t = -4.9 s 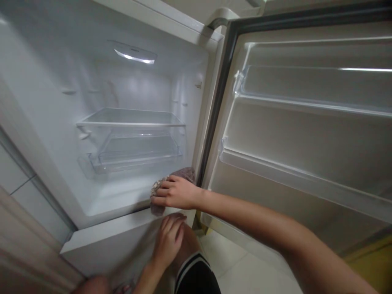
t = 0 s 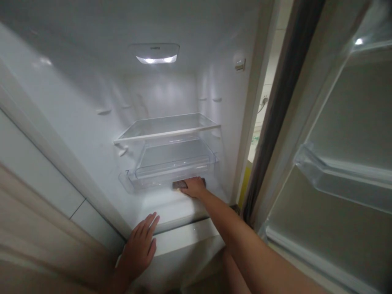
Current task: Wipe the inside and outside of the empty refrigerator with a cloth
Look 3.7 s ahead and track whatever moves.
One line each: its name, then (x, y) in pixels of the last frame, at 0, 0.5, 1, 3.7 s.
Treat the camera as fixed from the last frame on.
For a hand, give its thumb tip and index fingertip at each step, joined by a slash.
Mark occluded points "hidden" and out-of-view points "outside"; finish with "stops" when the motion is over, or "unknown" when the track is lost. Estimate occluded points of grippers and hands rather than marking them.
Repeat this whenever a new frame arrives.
gray-brown patterned cloth: (188, 184) (175, 189) (161, 195) (166, 190)

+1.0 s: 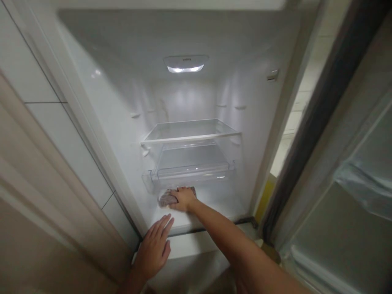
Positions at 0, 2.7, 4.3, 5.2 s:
right hand: (171, 208)/(172, 196) (167, 196)/(170, 189) (160, 195)/(164, 189) unknown

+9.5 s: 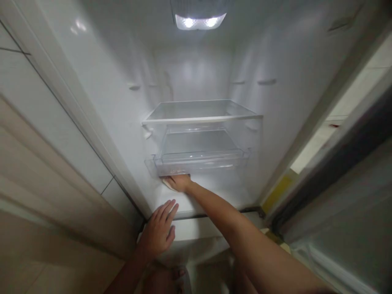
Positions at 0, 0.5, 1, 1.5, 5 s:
gray-brown patterned cloth: (175, 179) (212, 175) hidden hidden (186, 175)
left hand: (171, 224)/(179, 204) (173, 224)/(180, 206) (171, 224)/(180, 205) (170, 224)/(180, 205) (170, 226)/(168, 234)
right hand: (165, 183)/(164, 176) (201, 176)/(203, 171) unknown

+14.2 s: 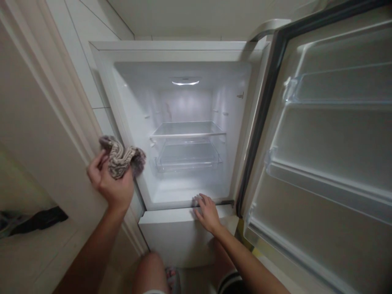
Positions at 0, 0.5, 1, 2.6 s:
gray-brown patterned cloth: (122, 158) (143, 169) hidden (189, 189)
clear plastic fridge drawer: (187, 158) (189, 158) (191, 191) (192, 209)
left hand: (130, 163)/(118, 156) (146, 178)/(138, 163) unknown
right hand: (195, 208)/(194, 197) (186, 173)/(185, 159) (189, 213)/(189, 197) (187, 237)/(192, 233)

